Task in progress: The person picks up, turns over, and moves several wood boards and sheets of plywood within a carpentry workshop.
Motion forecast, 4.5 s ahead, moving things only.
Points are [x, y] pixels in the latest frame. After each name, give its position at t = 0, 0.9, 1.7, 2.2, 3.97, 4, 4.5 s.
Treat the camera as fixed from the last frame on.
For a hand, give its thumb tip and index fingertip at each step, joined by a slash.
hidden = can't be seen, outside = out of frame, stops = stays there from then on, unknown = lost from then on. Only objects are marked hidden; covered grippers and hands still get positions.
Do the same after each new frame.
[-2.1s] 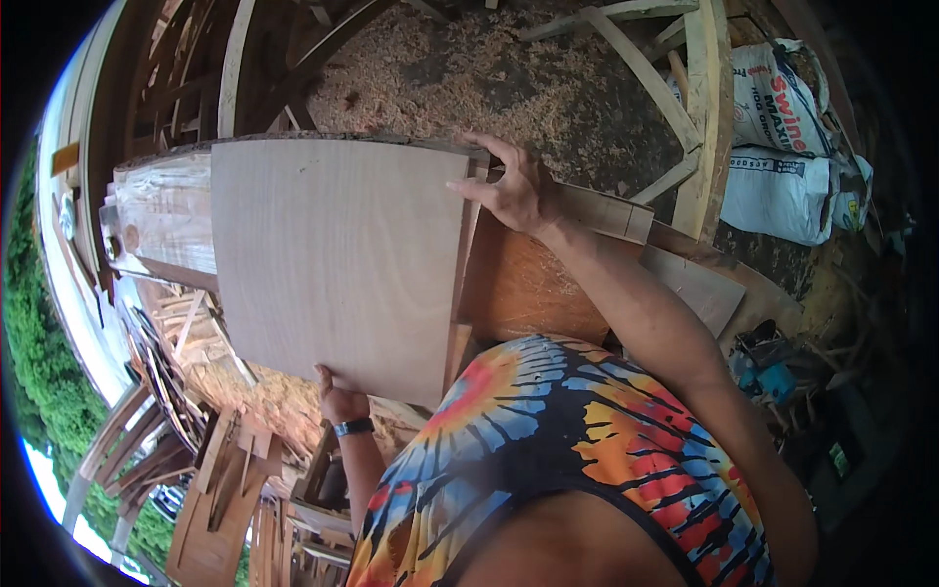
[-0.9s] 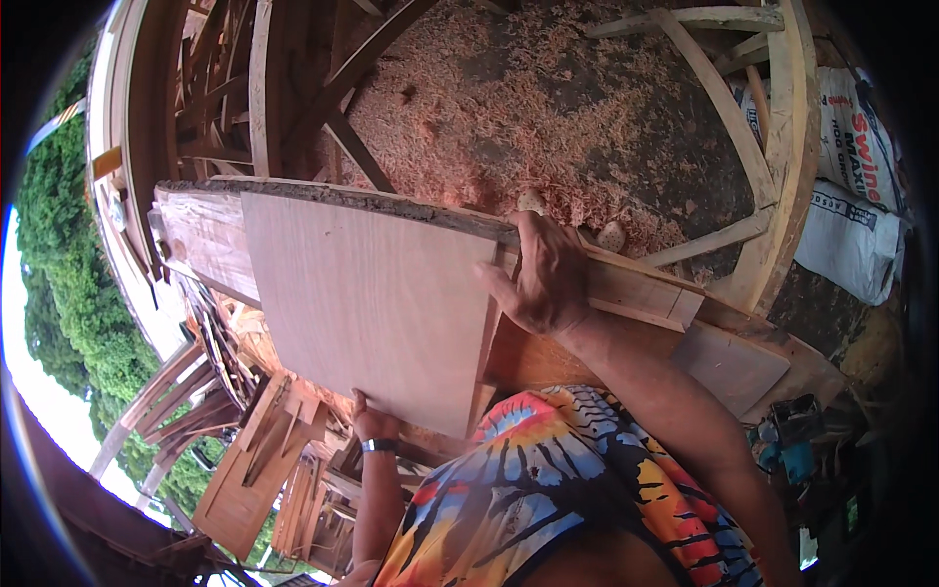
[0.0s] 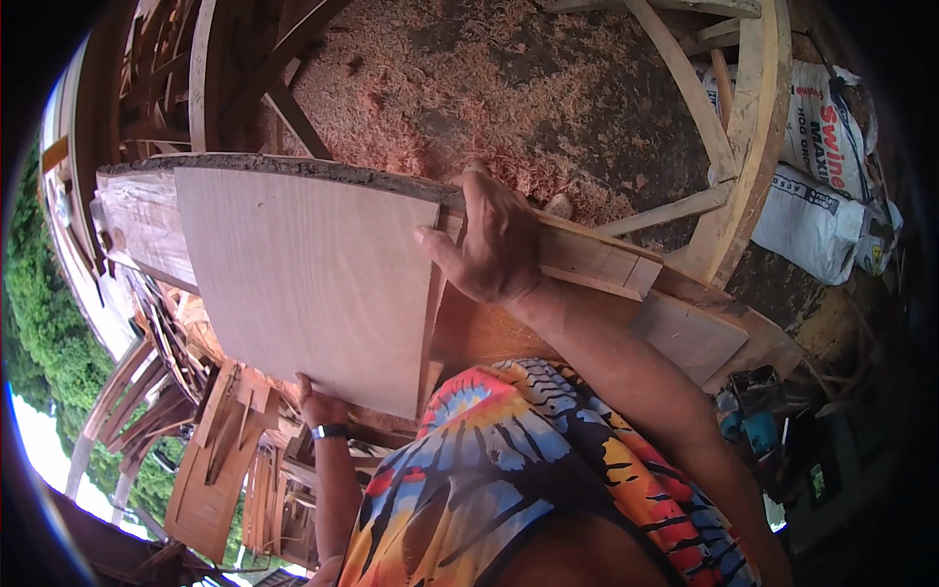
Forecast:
pale square plywood sheet: [305, 285] [306, 282] [317, 274] [318, 271] stops
right hand: [428, 231]/[460, 195] [428, 229]/[460, 193] [432, 229]/[457, 185] stops

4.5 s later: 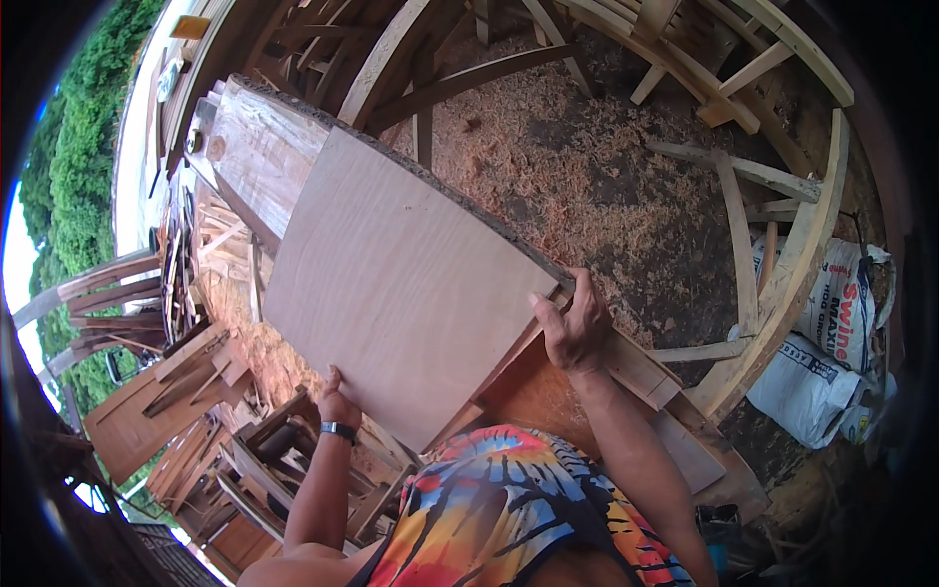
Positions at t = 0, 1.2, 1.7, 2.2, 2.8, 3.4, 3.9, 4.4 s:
pale square plywood sheet: [399, 283] [395, 283] [402, 288] [401, 293] [401, 297] [365, 275] hidden hidden
left hand: [332, 365]/[346, 360] [335, 367]/[343, 361] [333, 359]/[348, 353] [331, 352]/[346, 344] [325, 345]/[337, 334] [318, 366]/[332, 350] unknown
right hand: [536, 295]/[565, 271] [538, 295]/[565, 274] [540, 286]/[565, 267] [538, 288]/[561, 264] [528, 291]/[574, 262] [704, 438]/[733, 433] [601, 435]/[631, 409] [587, 460]/[624, 426]

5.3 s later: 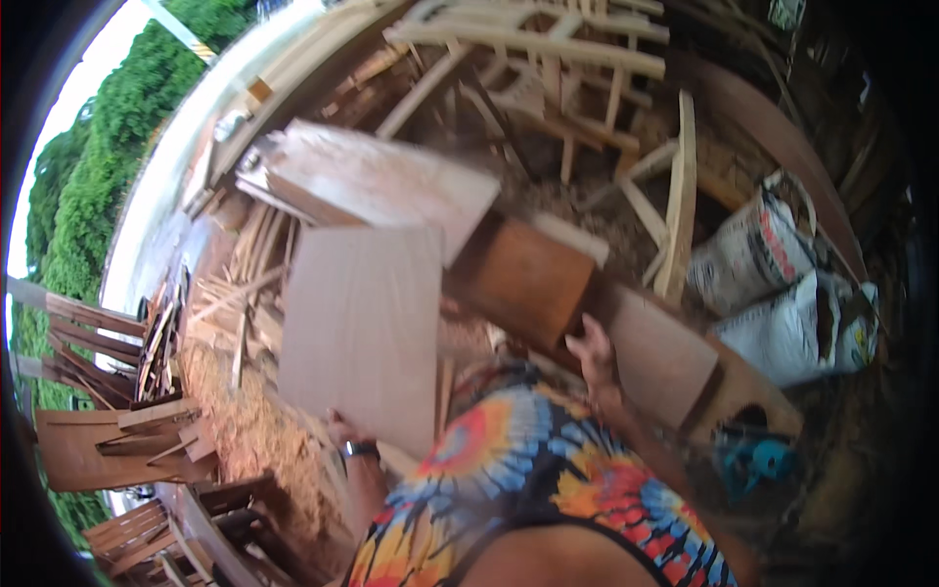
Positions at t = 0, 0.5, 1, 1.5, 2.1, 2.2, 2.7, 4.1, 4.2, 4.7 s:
pale square plywood sheet: [364, 326] [388, 293] [395, 292] [383, 296] [351, 326] [344, 335] [360, 292] [391, 160] [398, 156] [350, 237]
left hand: [330, 409]/[342, 393] [335, 369]/[347, 362] [341, 358]/[353, 356] [332, 370]/[347, 362] [324, 398]/[333, 386] [324, 405]/[331, 388] [350, 393]/[336, 393] [354, 209]/[335, 219] [362, 207]/[336, 213] [398, 173]/[368, 157]
right hand: [569, 340]/[582, 317] [576, 337]/[588, 316] [582, 334]/[594, 312] [580, 330]/[590, 308] [519, 269]/[501, 267] [500, 273]/[477, 277] [463, 333]/[453, 322] [556, 353]/[549, 355] [545, 354]/[540, 356] [547, 407]/[547, 407]

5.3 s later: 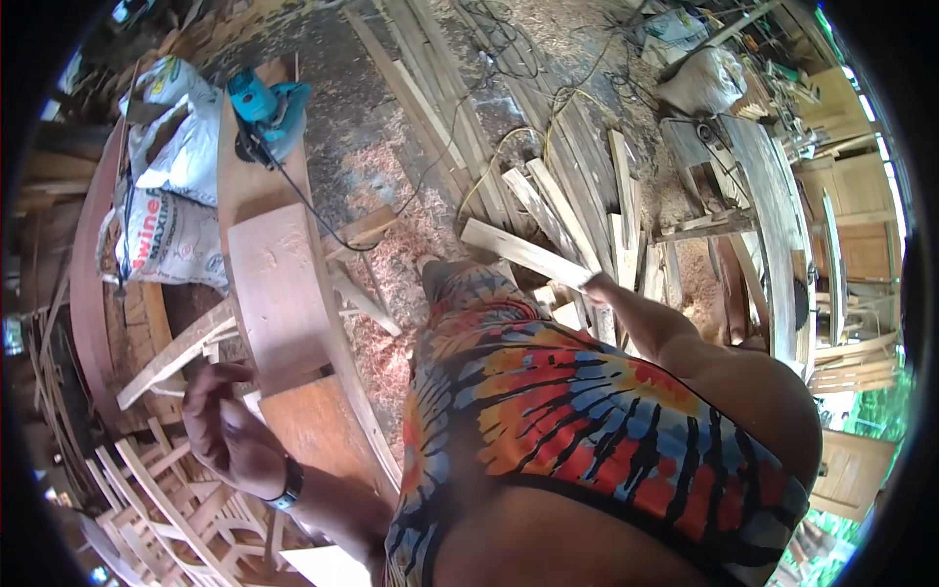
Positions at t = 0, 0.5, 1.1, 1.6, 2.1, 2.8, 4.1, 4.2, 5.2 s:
right hand: [582, 288]/[582, 289] [565, 302]/[567, 308] [599, 126]/[597, 129] [556, 253]/[550, 263] [575, 158]/[570, 169] [543, 94]/[541, 98] [628, 67]/[625, 70] [611, 60]/[608, 62] outside

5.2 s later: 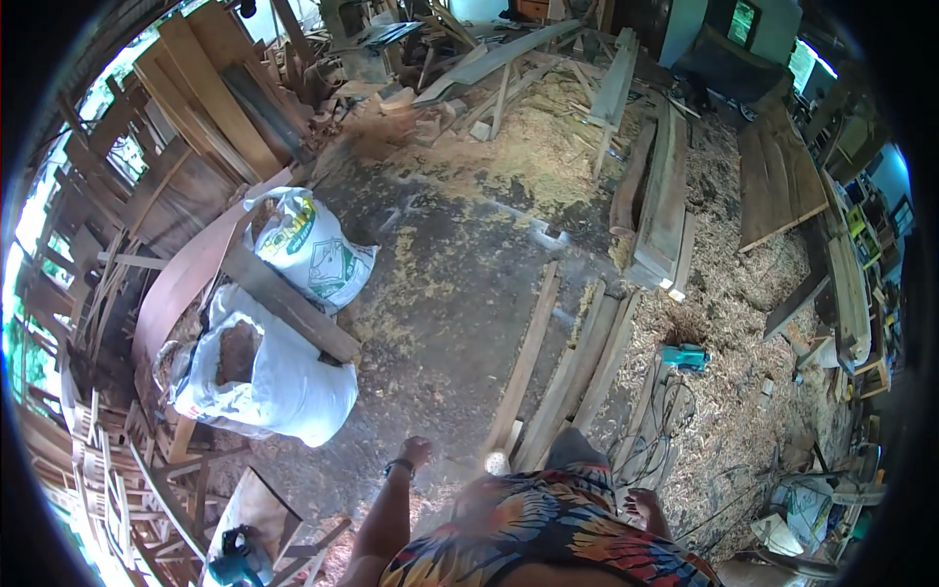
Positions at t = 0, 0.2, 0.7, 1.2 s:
left hand: [434, 454]/[436, 450] [437, 428]/[439, 426] [409, 352]/[413, 353] [394, 276]/[394, 276]
right hand: [631, 493]/[628, 492] [631, 468]/[631, 472] [574, 295]/[576, 298] [526, 191]/[528, 197]

